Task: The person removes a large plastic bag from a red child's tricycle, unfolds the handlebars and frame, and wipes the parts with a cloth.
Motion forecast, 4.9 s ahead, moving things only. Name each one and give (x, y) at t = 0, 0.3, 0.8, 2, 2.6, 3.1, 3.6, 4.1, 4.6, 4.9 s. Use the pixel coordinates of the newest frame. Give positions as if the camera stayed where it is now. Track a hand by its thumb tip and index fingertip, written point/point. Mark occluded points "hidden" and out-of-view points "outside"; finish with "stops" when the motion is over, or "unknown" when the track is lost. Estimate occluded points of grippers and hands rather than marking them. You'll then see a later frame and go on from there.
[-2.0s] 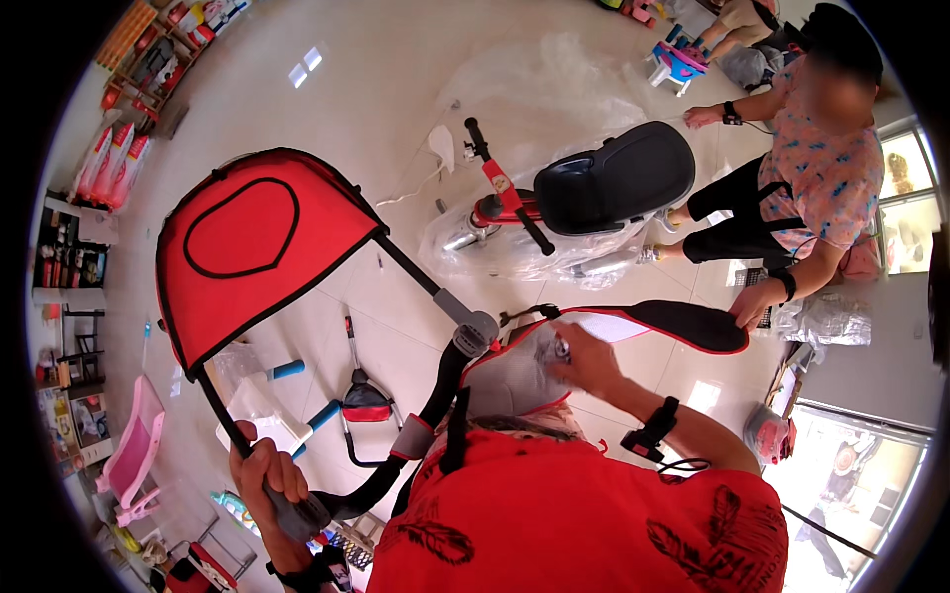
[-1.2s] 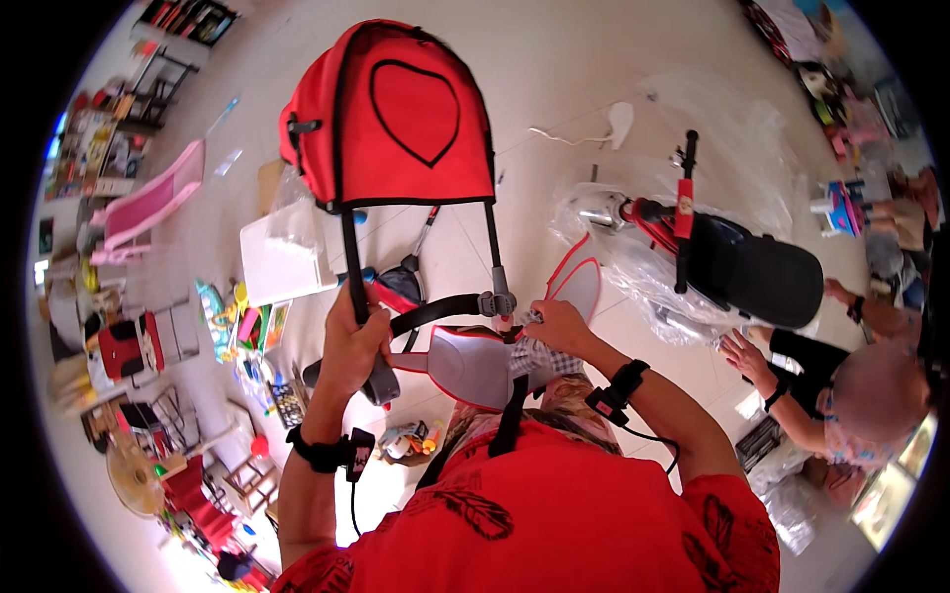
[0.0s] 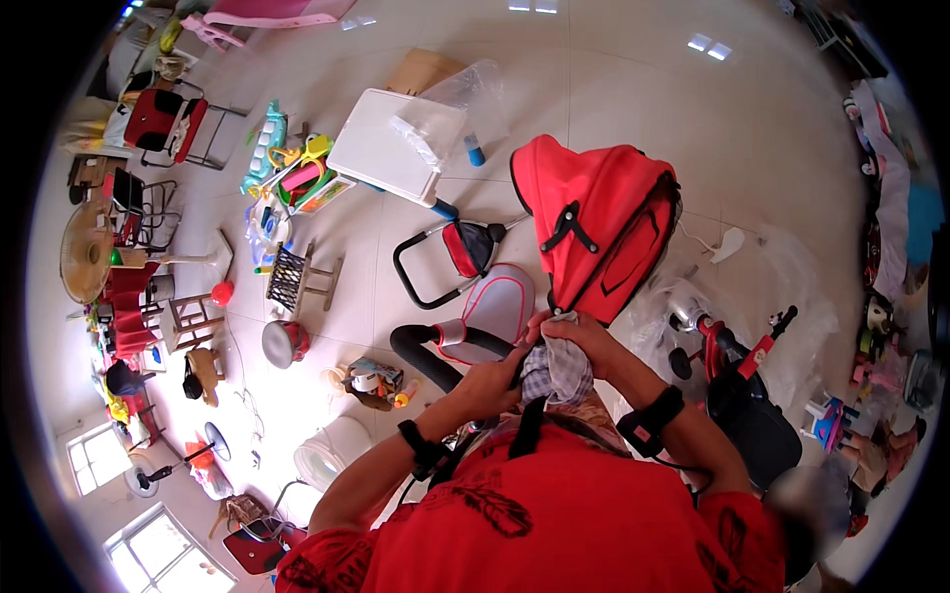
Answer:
red canopy with attached guard rail and seat pad: (597, 222) (602, 218) (540, 220) (521, 205) (532, 201) stops
checkered cloth: (555, 371) (554, 357) (515, 400) (522, 430) (702, 416) (711, 418) (712, 417) (707, 412) (709, 417) (716, 414)
red tricycle with black seat: (735, 393) (735, 393) (735, 393) (735, 393) (742, 388) (749, 377) (736, 367) (732, 368) (730, 368) (739, 363)
large clear plastic bag: (653, 329) (653, 329) (653, 329) (653, 329) (653, 329) (653, 329) (703, 314) (718, 309) (692, 324) (686, 341)
left hand: (525, 388)/(522, 355) (505, 383)/(498, 357) (459, 309)/(446, 303) (458, 265)/(457, 256) (643, 332)/(650, 324) (644, 319)/(647, 317) (671, 262)/(656, 250) (688, 272)/(694, 258) (605, 277)/(617, 277) (612, 301)/(614, 298)
right hand: (546, 327)/(533, 324) (546, 311)/(533, 312) (518, 369)/(520, 366) (544, 415)/(546, 411) (707, 396)/(707, 389) (711, 404)/(707, 401) (711, 409)/(706, 411) (711, 414)/(709, 413) (712, 418)/(709, 416) (716, 409)/(712, 409)

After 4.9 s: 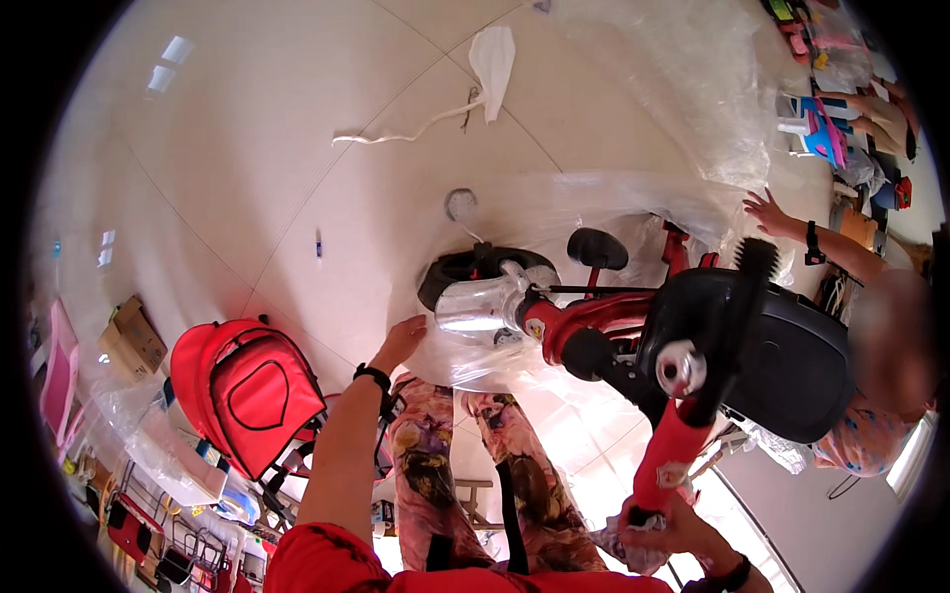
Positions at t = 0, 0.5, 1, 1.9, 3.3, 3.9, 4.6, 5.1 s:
checkered cloth: (629, 544) outside outside outside (525, 520) (593, 512) (567, 533) (564, 534)
red tricycle with black seat: (661, 334) (693, 397) (743, 449) (820, 514) (736, 376) (696, 318) (643, 275) (637, 266)
large clear plastic bag: (549, 319) (560, 358) (586, 435) (709, 458) stops
left hand: (422, 331)/(425, 317) (396, 280)/(374, 276) (425, 323)/(435, 324) (526, 436)/(503, 394) (494, 432)/(509, 441) (438, 276)/(443, 339) (376, 149)/(367, 222) (375, 135)/(359, 201)
right hand: (624, 542)/(624, 525) outside/(666, 578) outside outside (495, 522)/(490, 458) (586, 504)/(587, 464) (566, 523)/(567, 501) (563, 523)/(566, 504)

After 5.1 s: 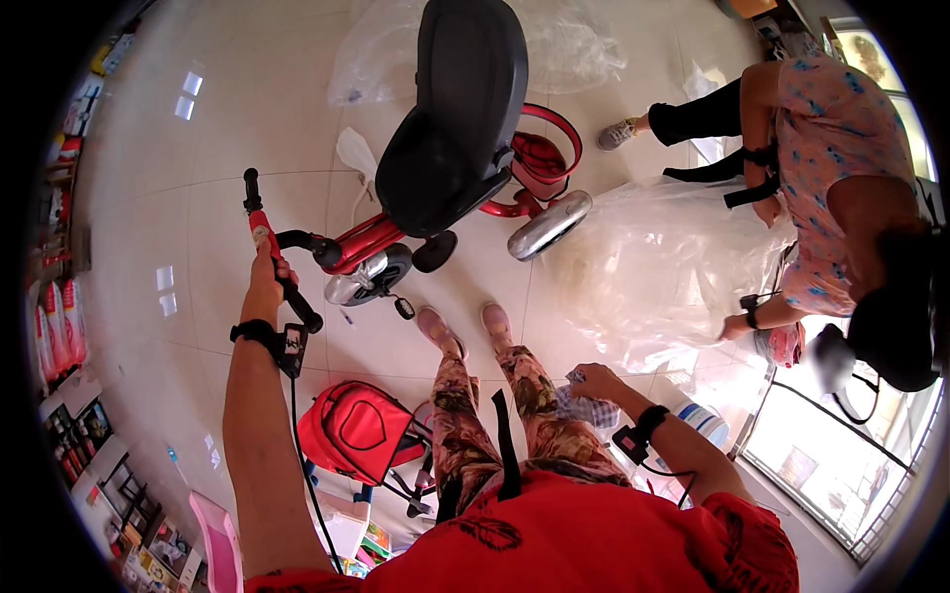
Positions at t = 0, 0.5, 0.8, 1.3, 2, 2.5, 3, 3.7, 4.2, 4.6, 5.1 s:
checkered cloth: (588, 406) (592, 392) (603, 381) (627, 403) (656, 212) (618, 146) (600, 136) (599, 199) (607, 301) (644, 396) (622, 438)
red tricycle with black seat: (426, 181) (434, 183) (446, 194) (444, 191) (423, 195) (427, 201) (418, 259) (419, 340) (403, 395) (449, 417) (462, 382)
left hand: (263, 233)/(273, 255) (288, 254)/(304, 278) (306, 273)/(322, 296) (312, 273)/(329, 300) (353, 321)/(354, 326) (377, 329)/(375, 335) (422, 390)/(419, 398) (422, 436)/(419, 446) (421, 476)/(415, 480) (411, 476)/(399, 476) (391, 477)/(386, 477)
right hand: (571, 393)/(574, 378) (571, 379)/(574, 362) (587, 368)/(589, 352) (611, 392)/(618, 375) (634, 181)/(651, 151) (602, 112)/(604, 112) (556, 103)/(554, 87) (559, 172)/(548, 161) (581, 281)/(570, 251) (635, 373)/(632, 349) (629, 415)/(631, 396)

